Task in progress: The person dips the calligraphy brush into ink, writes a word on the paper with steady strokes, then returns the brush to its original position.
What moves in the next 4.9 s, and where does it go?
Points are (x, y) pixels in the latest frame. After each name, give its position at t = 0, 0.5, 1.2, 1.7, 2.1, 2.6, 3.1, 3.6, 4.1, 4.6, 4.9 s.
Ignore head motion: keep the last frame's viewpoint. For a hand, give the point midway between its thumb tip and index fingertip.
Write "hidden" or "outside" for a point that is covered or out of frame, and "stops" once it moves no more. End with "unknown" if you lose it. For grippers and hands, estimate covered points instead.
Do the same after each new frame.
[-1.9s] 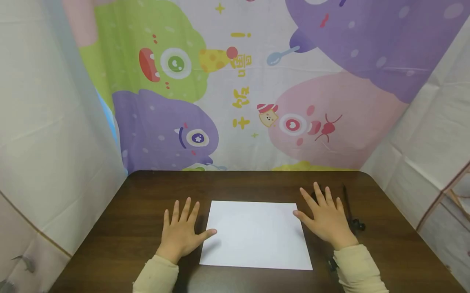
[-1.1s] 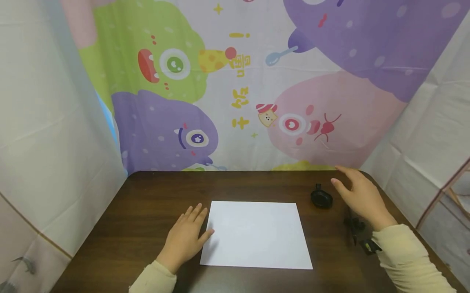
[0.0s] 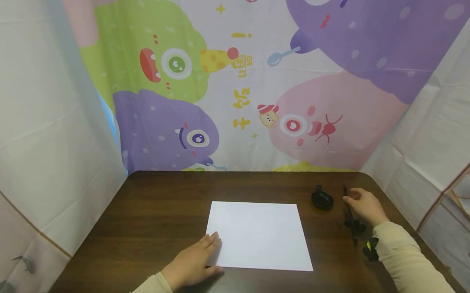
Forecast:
dark calligraphy brush: (350, 214) (350, 214) (350, 214) (350, 213) (351, 210) (353, 198) (356, 184) (358, 170) (357, 163) (353, 162) (350, 165)
right hand: (339, 190) (340, 197) (341, 202) (342, 203) (343, 201) (346, 188) (348, 176) (350, 164) (350, 158) (346, 157) (343, 161)

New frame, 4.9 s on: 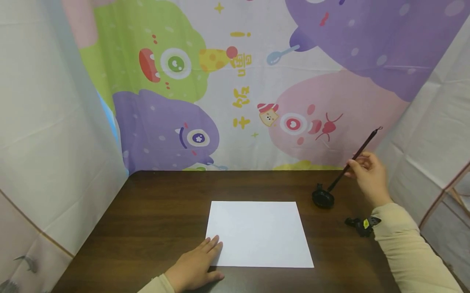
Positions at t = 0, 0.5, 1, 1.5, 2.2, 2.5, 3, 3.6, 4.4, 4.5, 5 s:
dark calligraphy brush: (350, 164) (348, 169) (350, 173) (352, 172) (356, 168) (355, 164) (340, 156) (301, 157) (257, 172) (254, 173) (240, 180)
right hand: (343, 159) (340, 167) (339, 172) (342, 170) (348, 163) (348, 160) (333, 153) (293, 155) (252, 169) (250, 169) (236, 176)

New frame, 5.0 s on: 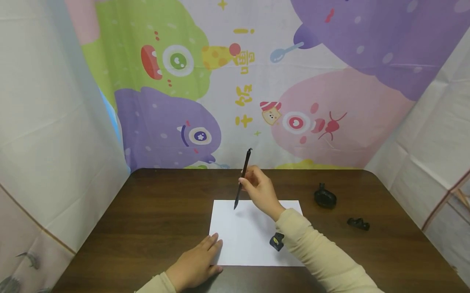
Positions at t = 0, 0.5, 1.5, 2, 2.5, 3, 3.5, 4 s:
dark calligraphy brush: (242, 179) (233, 185) (230, 192) (229, 196) (228, 201) (227, 205) (232, 194) (236, 185)
right hand: (238, 175) (229, 181) (226, 188) (225, 191) (225, 196) (224, 200) (227, 190) (233, 181)

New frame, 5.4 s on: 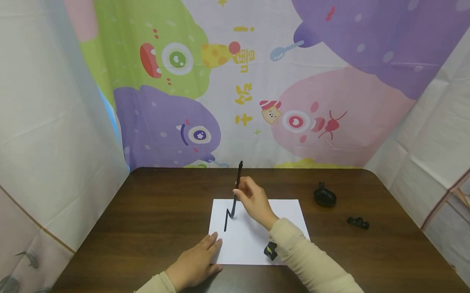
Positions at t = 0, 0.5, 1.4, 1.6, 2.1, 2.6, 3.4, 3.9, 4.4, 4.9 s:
dark calligraphy brush: (236, 190) (240, 195) (242, 195) (242, 195) (242, 193) (242, 189) (241, 184) (241, 182) (245, 180) (247, 184)
right hand: (233, 186) (235, 191) (239, 191) (238, 190) (238, 188) (238, 184) (237, 180) (237, 178) (241, 176) (243, 181)

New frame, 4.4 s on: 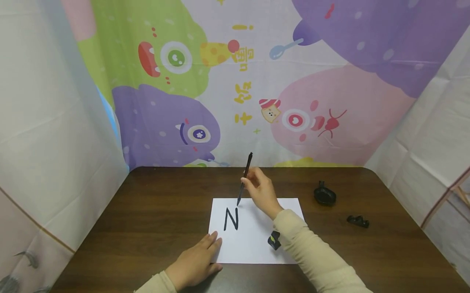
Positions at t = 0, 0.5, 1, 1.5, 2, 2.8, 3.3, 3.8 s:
dark calligraphy brush: (245, 179) (246, 183) (246, 186) (246, 188) (248, 192) (249, 198) (250, 200) (253, 196)
right hand: (240, 175) (243, 180) (241, 182) (241, 185) (243, 188) (245, 195) (246, 198) (248, 192)

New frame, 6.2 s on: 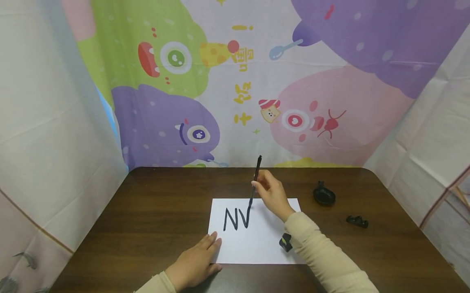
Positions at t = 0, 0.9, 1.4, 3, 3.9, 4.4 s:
dark calligraphy brush: (255, 182) (258, 185) (256, 188) (258, 201) (268, 190) (271, 184)
right hand: (251, 178) (253, 181) (251, 185) (253, 197) (263, 188) (266, 181)

